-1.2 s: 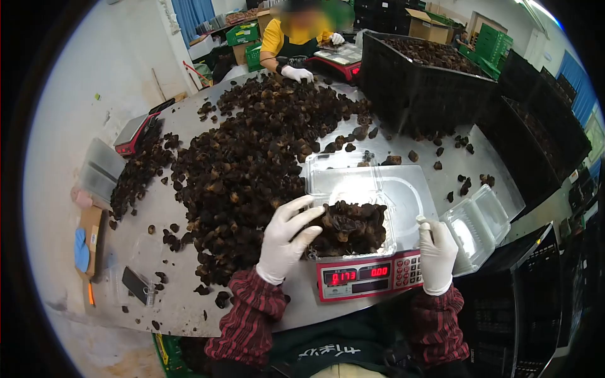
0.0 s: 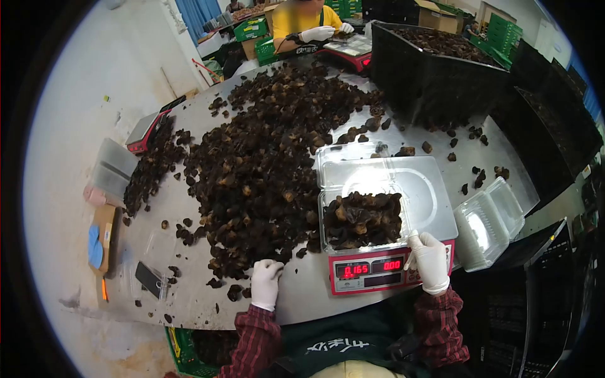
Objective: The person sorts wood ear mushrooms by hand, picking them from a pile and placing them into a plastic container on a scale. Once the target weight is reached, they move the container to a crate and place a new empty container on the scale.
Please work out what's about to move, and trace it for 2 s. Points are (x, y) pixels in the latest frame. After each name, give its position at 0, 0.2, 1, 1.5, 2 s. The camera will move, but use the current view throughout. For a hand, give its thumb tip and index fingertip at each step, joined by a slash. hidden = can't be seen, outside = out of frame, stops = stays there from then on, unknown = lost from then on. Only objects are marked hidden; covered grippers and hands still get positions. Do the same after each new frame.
clear plastic clamshell container of mushrooms: (362, 216) (362, 216) (367, 217) (359, 217) (583, 255)
left hand: (282, 273)/(282, 266) (293, 238)/(294, 231) (327, 229)/(327, 210) (321, 250)/(305, 215) (338, 262)/(340, 246)
right hand: (410, 234)/(406, 246) (408, 236)/(406, 245) (424, 231)/(408, 251) (400, 241)/(395, 249) (581, 281)/(576, 292)

